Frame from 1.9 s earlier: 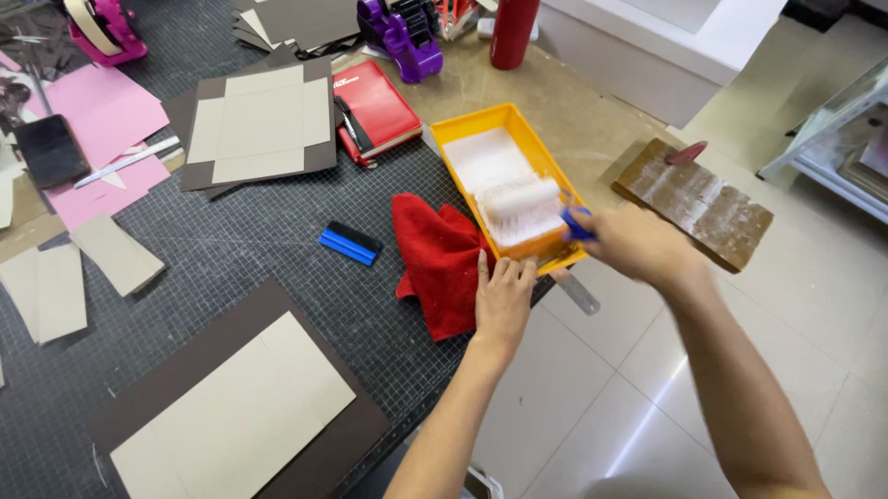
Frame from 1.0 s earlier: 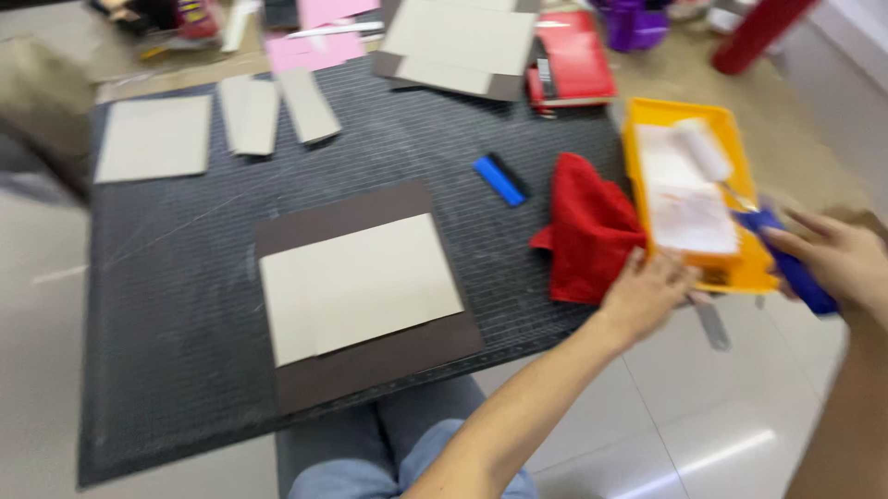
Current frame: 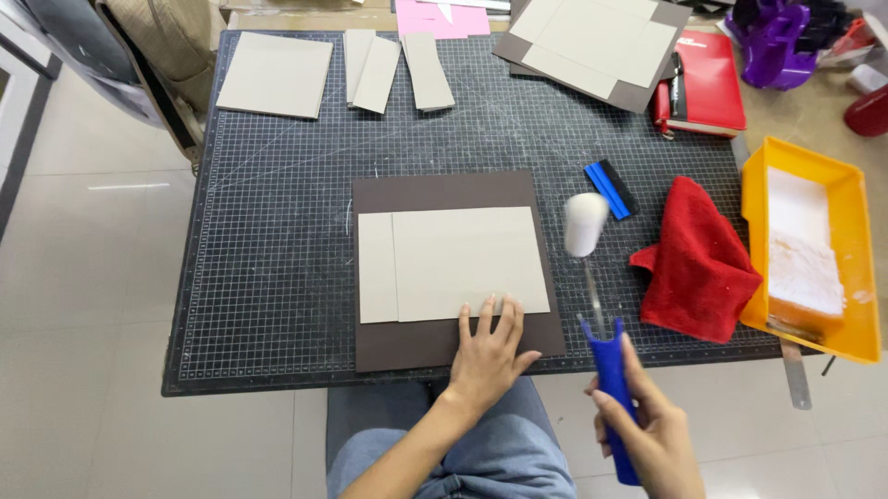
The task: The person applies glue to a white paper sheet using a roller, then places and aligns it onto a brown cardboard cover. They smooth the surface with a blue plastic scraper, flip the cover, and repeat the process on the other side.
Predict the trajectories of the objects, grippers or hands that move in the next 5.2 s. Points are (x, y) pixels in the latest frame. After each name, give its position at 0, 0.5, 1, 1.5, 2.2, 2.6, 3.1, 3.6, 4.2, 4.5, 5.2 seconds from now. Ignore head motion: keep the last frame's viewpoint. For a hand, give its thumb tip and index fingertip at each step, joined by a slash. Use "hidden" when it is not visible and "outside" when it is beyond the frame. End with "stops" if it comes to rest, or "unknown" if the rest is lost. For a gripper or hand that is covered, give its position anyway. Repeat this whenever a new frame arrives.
paint roller with blue handle: (598, 312) (478, 299) (467, 239) (504, 293) (529, 293) (533, 294) (528, 239) (534, 301) (541, 331) (539, 339) (512, 248)
left hand: (538, 353)/(518, 302) (540, 368)/(514, 316) (539, 364)/(525, 302) (523, 341)/(524, 299) (537, 367)/(520, 299) (540, 371)/(519, 298) (538, 373)/(521, 304) (503, 366)/(485, 319) (407, 316)/(409, 296) (403, 319)/(410, 299) (386, 323)/(412, 303)
right hand: (600, 394)/(621, 339) (484, 379)/(481, 326) (479, 331)/(477, 274) (496, 356)/(506, 294) (527, 363)/(532, 302) (533, 355)/(536, 298) (532, 316)/(544, 267) (534, 376)/(543, 315) (550, 428)/(555, 363) (544, 445)/(553, 378) (526, 332)/(522, 274)

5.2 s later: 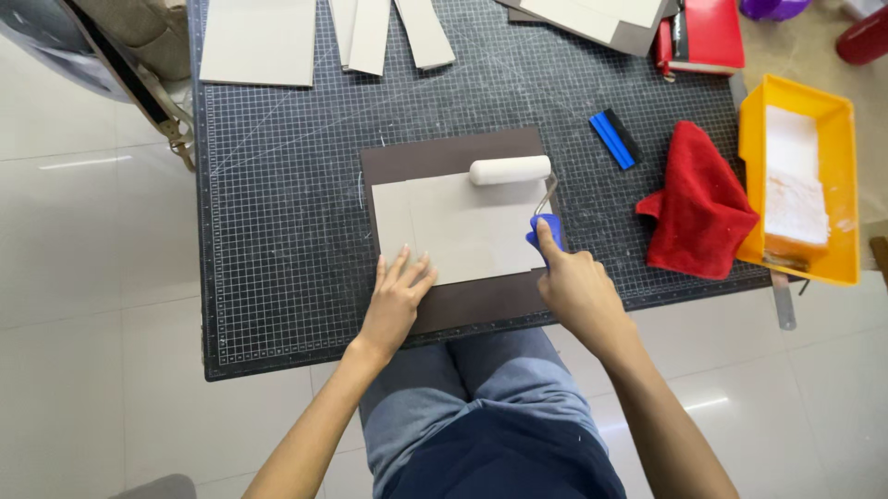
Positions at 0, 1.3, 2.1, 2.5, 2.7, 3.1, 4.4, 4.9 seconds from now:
paint roller with blue handle: (538, 208) (466, 213) (441, 220) (436, 242) (430, 237) (413, 223) (443, 313) (447, 314)
left hand: (409, 290)/(433, 269) (431, 304)/(433, 277) (431, 315)/(429, 281) (429, 316)/(429, 281) (429, 316)/(429, 281) (430, 322)/(428, 288) (397, 208)/(412, 210) (397, 207)/(409, 208)
right hand: (557, 291)/(549, 234) (489, 307)/(486, 245) (474, 318)/(463, 254) (465, 333)/(450, 265) (450, 324)/(444, 260) (439, 314)/(434, 255) (468, 418)/(456, 342) (467, 411)/(457, 344)

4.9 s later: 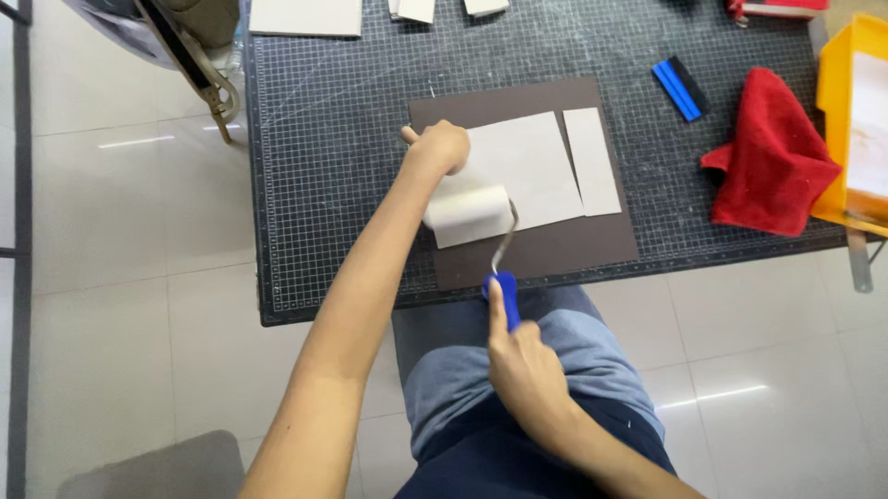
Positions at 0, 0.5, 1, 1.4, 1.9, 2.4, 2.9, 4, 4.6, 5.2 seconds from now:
paint roller with blue handle: (497, 261) (528, 228) (502, 199) (522, 204) (709, 185) (877, 251) (846, 241) stops
left hand: (441, 163)/(453, 165) (438, 164)/(448, 163) (433, 160)/(442, 168) (444, 158)/(458, 166) (447, 154)/(457, 162) (444, 191)/(450, 168) (423, 223)/(409, 188) (416, 214)/(414, 187) (417, 219)/(422, 189) (418, 209)/(417, 180)
right hand: (513, 361)/(504, 294) (589, 295)/(545, 228) (591, 177)/(547, 176) (622, 167)/(578, 169) (820, 174)/(792, 148) (870, 243)/outside (616, 173)/(616, 148) (622, 176)/(615, 166) (626, 174)/(617, 165) (634, 170)/(622, 162)

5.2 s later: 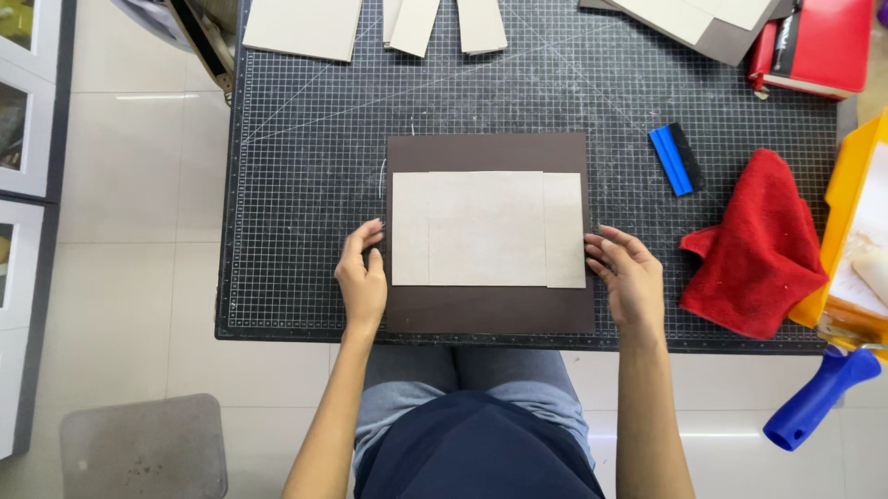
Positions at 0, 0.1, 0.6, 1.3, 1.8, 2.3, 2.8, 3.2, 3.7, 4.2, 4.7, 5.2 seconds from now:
narrow grey board strip: (563, 230) (563, 230) (564, 227) (601, 267) (550, 296) (579, 231) (569, 226) (568, 223) (569, 224) (582, 219) stops
left hand: (375, 249)/(378, 220) (387, 256)/(402, 223) (464, 267)/(487, 241) (568, 347)/(586, 326) (494, 295)/(520, 252) (535, 257)/(548, 223) (534, 247)/(561, 218) (533, 240)/(557, 220) (532, 243)/(556, 220) (525, 229)/(540, 208) (475, 152)/(462, 157) (450, 151)/(448, 179)
right hand: (611, 237)/(603, 224) (607, 235)/(603, 223) (586, 231)/(584, 231) (621, 281)/(607, 277) (598, 355)/(602, 315) (566, 284)/(607, 259) (557, 277)/(595, 250) (565, 273)/(591, 248) (561, 275)/(567, 254) (584, 281)/(587, 262) (531, 301)/(502, 283) (522, 320)/(525, 268)

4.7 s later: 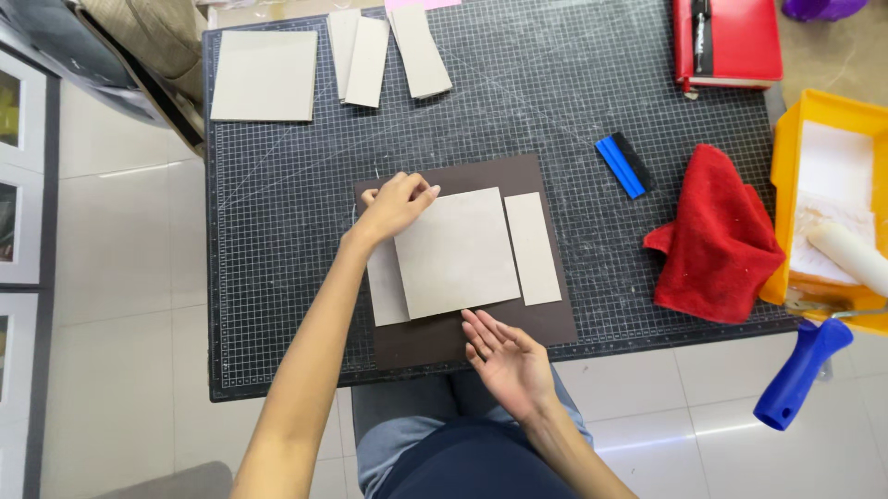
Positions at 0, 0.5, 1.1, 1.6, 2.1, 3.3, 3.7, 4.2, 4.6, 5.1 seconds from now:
large square grey board: (455, 252) (455, 259) (490, 261) (520, 255) (473, 265) (477, 256) stops
left hand: (435, 192)/(426, 198) (404, 194)/(410, 219) (389, 221)/(423, 225) (431, 252)/(455, 237) (468, 203)/(464, 209) (474, 212)/(476, 208) (473, 213)/(474, 207) (474, 219)/(476, 206) (454, 219)/(458, 187) (363, 296)/(363, 278)
right hand: (502, 325)/(475, 311) (494, 344)/(493, 294) (536, 294)/(541, 270) (580, 283)/(574, 278) (520, 311)/(509, 323) (511, 305)/(499, 314) (513, 304)/(502, 312) (516, 303)/(504, 310) (515, 304)/(501, 301) (397, 280)/(414, 251)

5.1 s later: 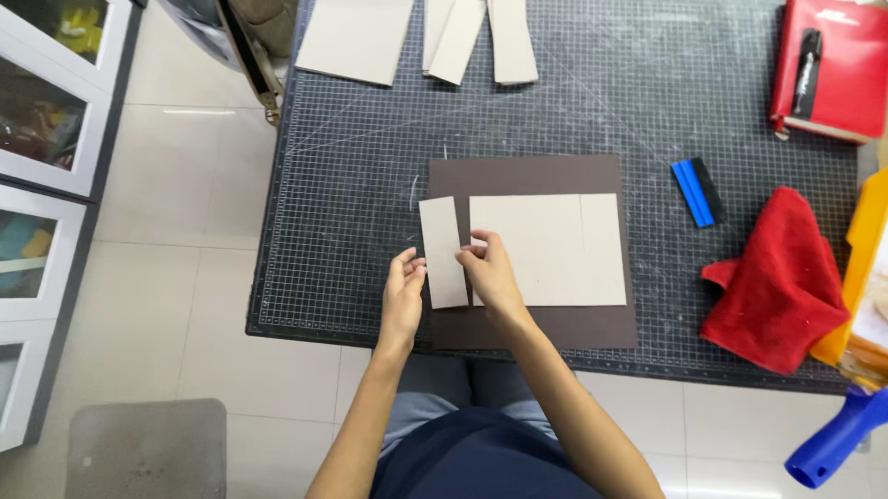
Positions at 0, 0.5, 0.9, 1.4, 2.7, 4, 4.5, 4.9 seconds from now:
narrow grey board strip: (602, 249) (602, 249) (602, 249) (596, 271) (591, 264) (591, 264) (597, 265) (592, 251)
narrow grey board strip: (443, 252) (429, 280) (426, 286) (428, 247) (447, 231) (446, 235) (455, 238) (447, 237)
left hand: (417, 266)/(418, 249) (433, 290)/(439, 272) (446, 302)/(439, 274) (449, 265)/(411, 239) (462, 264)/(436, 222) (457, 294)/(444, 261) (443, 316)/(400, 260) (447, 312)/(422, 259)
right hand: (455, 256)/(473, 231) (427, 310)/(466, 237) (516, 281)/(536, 237) (529, 260)/(560, 232) (465, 229)/(469, 202) (455, 220)/(473, 190) (578, 330)/(627, 281) (583, 308)/(613, 271)

